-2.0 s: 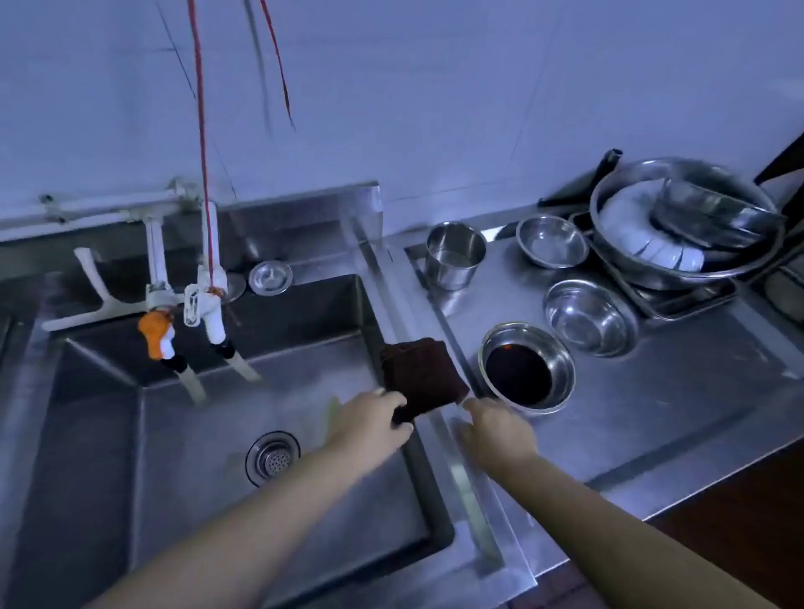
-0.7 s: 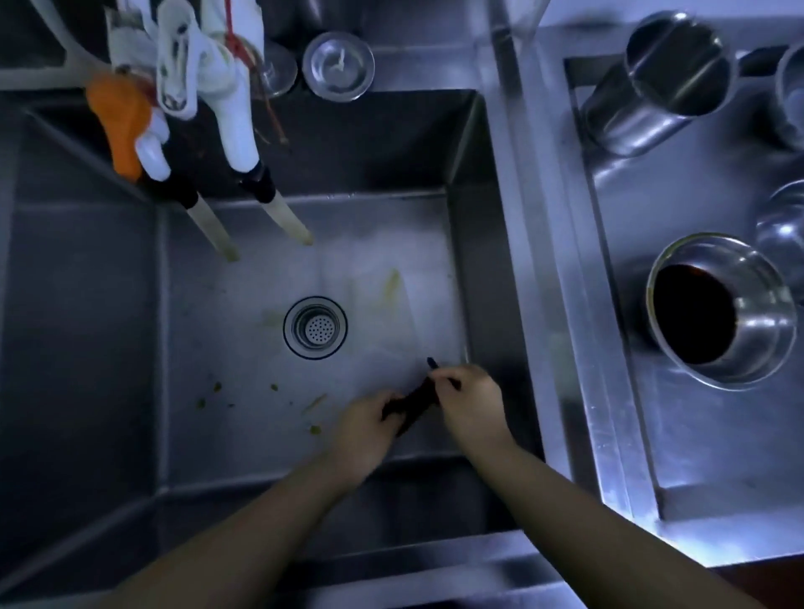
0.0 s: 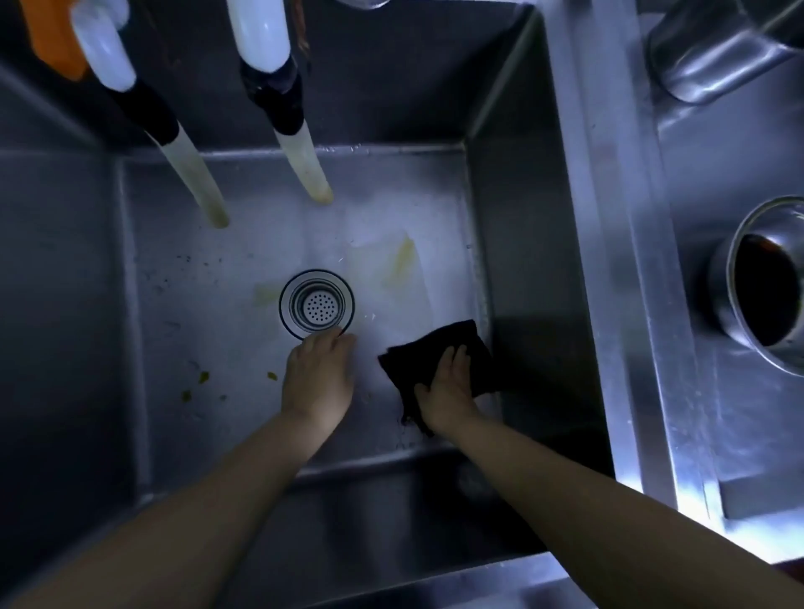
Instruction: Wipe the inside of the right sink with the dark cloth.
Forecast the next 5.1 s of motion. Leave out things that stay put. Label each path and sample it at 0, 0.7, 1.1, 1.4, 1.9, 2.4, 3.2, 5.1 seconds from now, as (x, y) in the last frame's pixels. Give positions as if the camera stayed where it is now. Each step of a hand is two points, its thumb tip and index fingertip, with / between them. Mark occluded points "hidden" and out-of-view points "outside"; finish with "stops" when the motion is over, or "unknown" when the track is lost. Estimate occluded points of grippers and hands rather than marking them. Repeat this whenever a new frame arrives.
dark brown cloth: (436, 368) (441, 189) (434, 192) (434, 286) (430, 269) (400, 179) (405, 295) (150, 183)
left hand: (346, 363)/(352, 326) (366, 321)/(378, 275) (360, 338)/(375, 278) (363, 340)/(364, 277) (332, 351)/(317, 278) (331, 349)/(318, 270) (219, 369)/(204, 306) outside/(1, 202)
right hand: (420, 380)/(452, 345) (410, 193)/(453, 159) (400, 207)/(421, 161) (396, 311)/(415, 259) (379, 280)/(427, 239) (352, 197)/(388, 151) (366, 327)/(382, 269) (113, 209)/(116, 160)

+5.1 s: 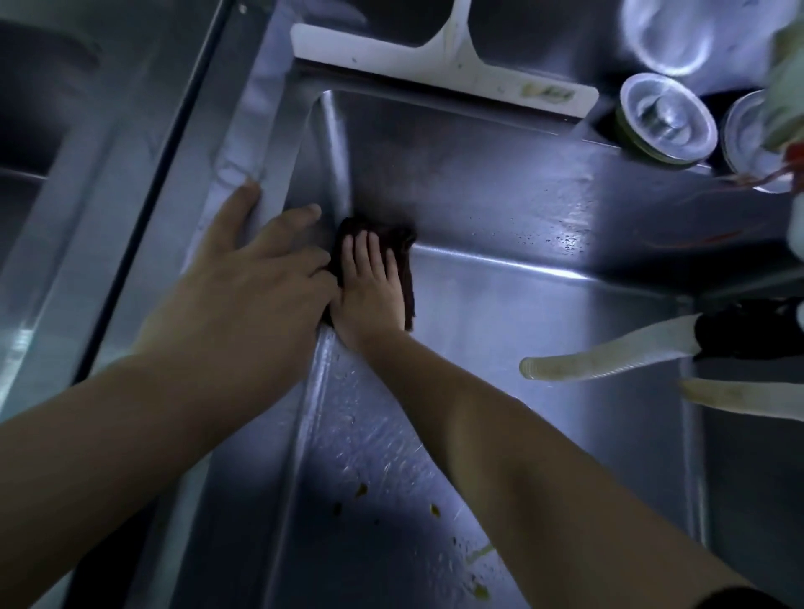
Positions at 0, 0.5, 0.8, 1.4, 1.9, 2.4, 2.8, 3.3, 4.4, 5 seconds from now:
dark brown cloth: (374, 270) (390, 241) (400, 221) (424, 177) (518, 209) (541, 211) (356, 157) (373, 264) (343, 269) (307, 347)
left hand: (302, 303)/(312, 297) (303, 307)/(302, 289) (306, 307)/(301, 292) (304, 307)/(301, 294) (299, 311)/(299, 300) (294, 319)/(299, 309) (299, 311)/(300, 297) (303, 309)/(298, 315) (231, 377)/(240, 312) (193, 372)/(228, 323)

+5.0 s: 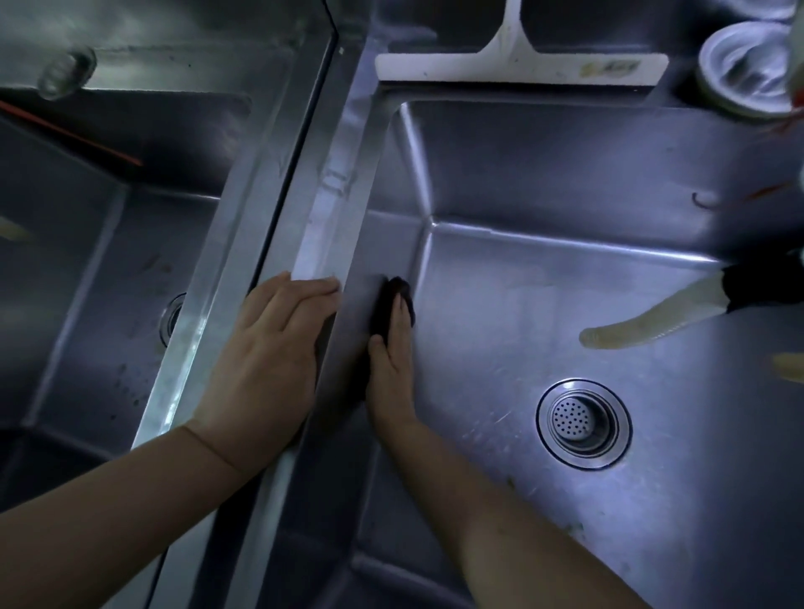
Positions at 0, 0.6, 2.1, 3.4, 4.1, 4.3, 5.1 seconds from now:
dark brown cloth: (391, 320) (335, 410) (448, 295) (448, 376) (688, 335) (656, 326) (501, 527)
left hand: (303, 320)/(327, 290) (312, 318)/(323, 296) (322, 333)/(321, 304) (324, 339)/(325, 300) (325, 334)/(325, 298) (334, 352)/(347, 343) (323, 461)/(336, 454)
right hand: (375, 337)/(400, 297) (316, 436)/(344, 376) (436, 311)/(443, 273) (447, 414)/(424, 379) (645, 349)/(668, 309) (608, 335)/(630, 296) (502, 568)/(472, 529)

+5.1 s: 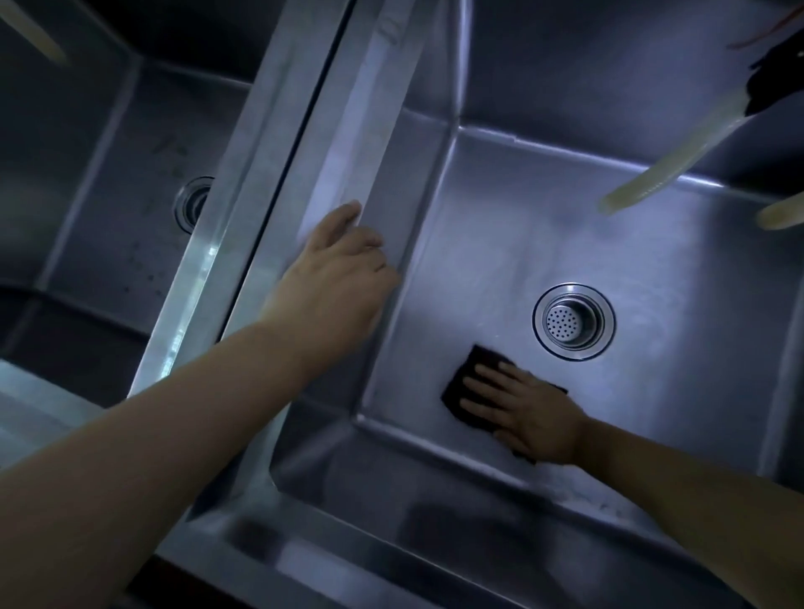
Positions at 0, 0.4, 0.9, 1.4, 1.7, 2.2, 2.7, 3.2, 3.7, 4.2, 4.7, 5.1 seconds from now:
dark brown cloth: (492, 394) (409, 360) (531, 478) (357, 450) (441, 489) outside (503, 499) (723, 570) (537, 414) (640, 405) (465, 322) (572, 223)
left hand: (358, 288)/(368, 287) (369, 277)/(364, 290) (371, 277)/(364, 282) (369, 278)/(358, 286) (370, 276)/(359, 281) (382, 305)/(381, 301) (467, 390)/(446, 370) (445, 392)/(452, 365) (440, 396)/(446, 340) (422, 389)/(439, 346) (416, 357)/(412, 308) (442, 377)/(460, 325)
right hand: (490, 424)/(466, 397) (401, 400)/(382, 365) (530, 485)/(510, 489) (352, 469)/(335, 436) (449, 508)/(419, 476) (690, 585)/(663, 566) (491, 504)/(492, 524) (688, 558)/(680, 530) (531, 458)/(507, 417) (612, 438)/(601, 396) (460, 357)/(439, 328) (553, 247)/(549, 211)

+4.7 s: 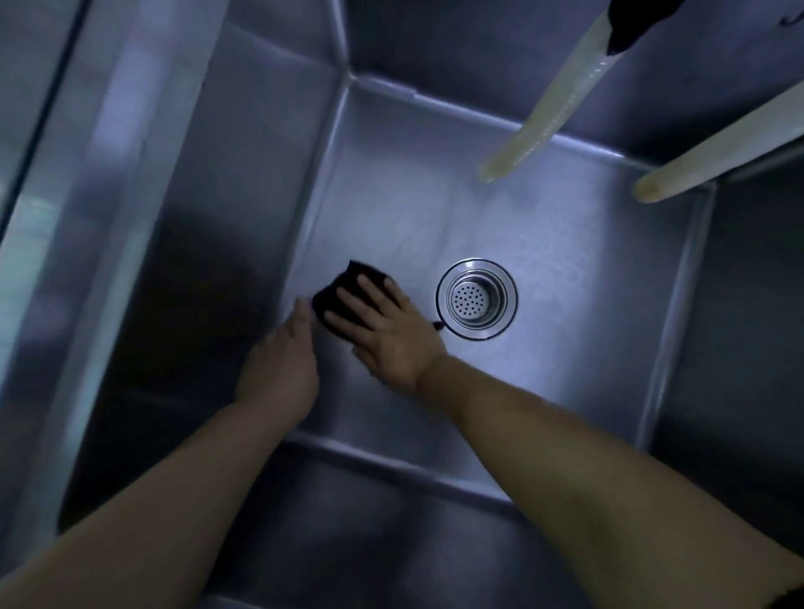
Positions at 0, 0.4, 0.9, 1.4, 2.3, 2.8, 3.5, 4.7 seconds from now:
dark brown cloth: (362, 305) (475, 192) (531, 317) (485, 305) (503, 307) (496, 378) (491, 180) (556, 415)
left hand: (303, 349)/(296, 292) (335, 369)/(353, 310) (399, 356)/(435, 295) (422, 351)/(455, 287) (426, 366)/(457, 294) (427, 363)/(457, 283) (427, 367)/(450, 269) (428, 357)/(453, 283)
right hand: (357, 344)/(333, 312) (456, 219)/(452, 179) (493, 335)/(505, 295) (454, 320)/(457, 308) (454, 330)/(464, 292) (465, 418)/(459, 367) (452, 191)/(459, 152) (625, 422)/(601, 383)

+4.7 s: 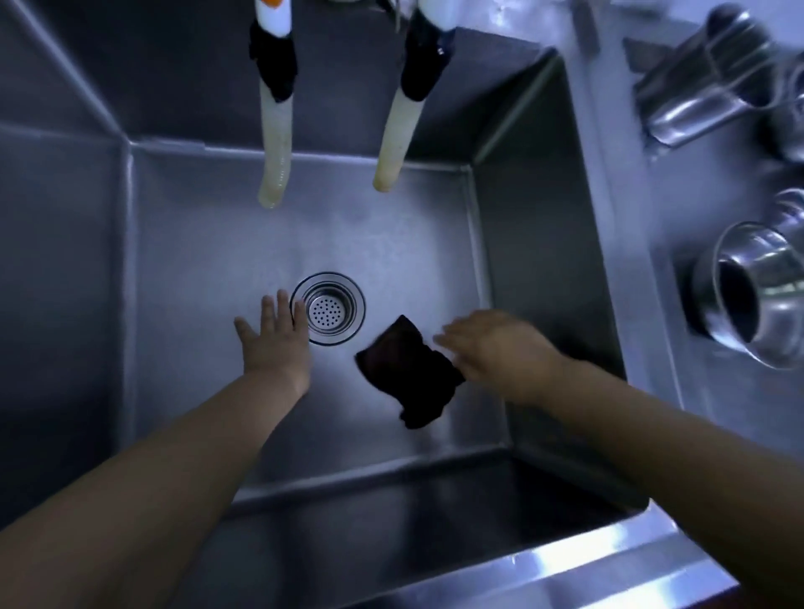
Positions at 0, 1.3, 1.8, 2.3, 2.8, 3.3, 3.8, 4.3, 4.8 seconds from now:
dark brown cloth: (410, 372) (500, 205) (550, 402) (532, 251) (605, 383) (538, 414) (581, 470) (475, 405) (452, 290)
left hand: (298, 371)/(296, 299) (501, 173)/(510, 192) (539, 353)/(547, 377) (528, 223)/(512, 217) (613, 349)/(565, 337) (551, 399)/(517, 386) (561, 478)/(570, 452) (474, 435)/(493, 407) (467, 327)/(472, 278)
right hand: (455, 355)/(433, 334) (565, 185)/(554, 197) (565, 185)/(559, 199) (566, 172)/(545, 168) (567, 173)/(553, 176) (565, 174)/(554, 180) stops

